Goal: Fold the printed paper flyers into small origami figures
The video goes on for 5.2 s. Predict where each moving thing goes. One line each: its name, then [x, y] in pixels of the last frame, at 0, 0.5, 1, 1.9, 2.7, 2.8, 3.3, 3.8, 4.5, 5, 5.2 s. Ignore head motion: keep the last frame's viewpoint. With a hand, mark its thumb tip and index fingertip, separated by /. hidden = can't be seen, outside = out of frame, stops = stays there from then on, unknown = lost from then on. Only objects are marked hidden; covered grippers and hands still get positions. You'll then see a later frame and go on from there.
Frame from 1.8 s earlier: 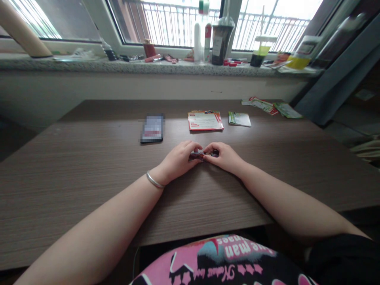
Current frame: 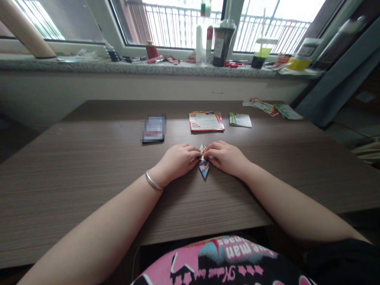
colorful folded paper origami figure: [204, 162] [202, 161] [204, 159] [203, 153] [203, 153] [203, 153] [203, 153] stops

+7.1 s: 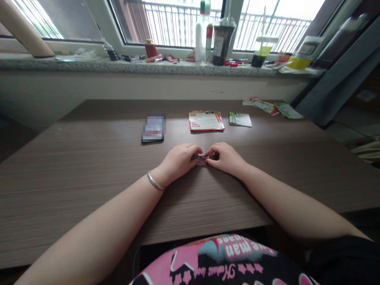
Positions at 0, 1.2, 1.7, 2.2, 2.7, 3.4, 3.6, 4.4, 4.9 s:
left hand: [200, 159]/[200, 156] [201, 160]/[199, 162] [201, 158]/[200, 157] [200, 157]/[200, 158] [203, 160]/[201, 161] [200, 160]/[200, 161] [199, 160]/[198, 163] [202, 164]/[200, 164] [199, 160]/[200, 159]

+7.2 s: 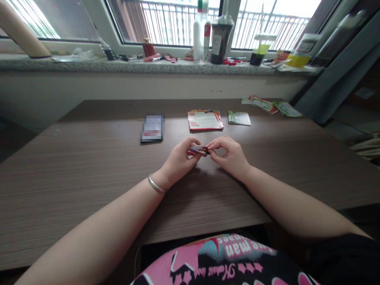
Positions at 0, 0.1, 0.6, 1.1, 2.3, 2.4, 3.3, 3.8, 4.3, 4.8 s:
left hand: [204, 153]/[202, 146] [204, 154]/[204, 147] [206, 152]/[205, 151] [207, 153]/[206, 152] [206, 152]/[206, 149] [207, 152]/[206, 151] [192, 138]/[193, 147] [206, 150]/[201, 152] [209, 155]/[208, 151] [210, 155]/[208, 154]
right hand: [211, 151]/[211, 153] [210, 151]/[210, 153] [210, 153]/[212, 155] [210, 153]/[213, 155] [207, 151]/[207, 152] [208, 151]/[206, 153] [208, 152]/[206, 154] [206, 155]/[203, 155] [206, 150]/[208, 149] [205, 150]/[208, 152]

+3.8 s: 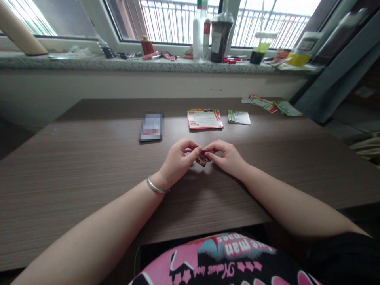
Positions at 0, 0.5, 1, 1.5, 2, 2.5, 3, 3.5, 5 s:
colorful folded paper origami figure: [202, 157] [202, 149] [202, 150] [199, 146] [201, 145] [200, 146] [200, 152] [203, 158] [203, 159]
left hand: [206, 150]/[200, 152] [208, 155]/[207, 150] [210, 155]/[208, 154] [208, 152]/[206, 151] [208, 153]/[205, 156] [206, 154]/[204, 155] [205, 151]/[204, 155] [209, 159]/[206, 162] [211, 157]/[207, 159]
right hand: [205, 154]/[203, 154] [205, 150]/[208, 149] [204, 150]/[208, 152] [203, 154]/[206, 154] [203, 151]/[207, 152] [202, 151]/[205, 151] [203, 153]/[202, 150] [206, 153]/[206, 150] [209, 153]/[209, 155]

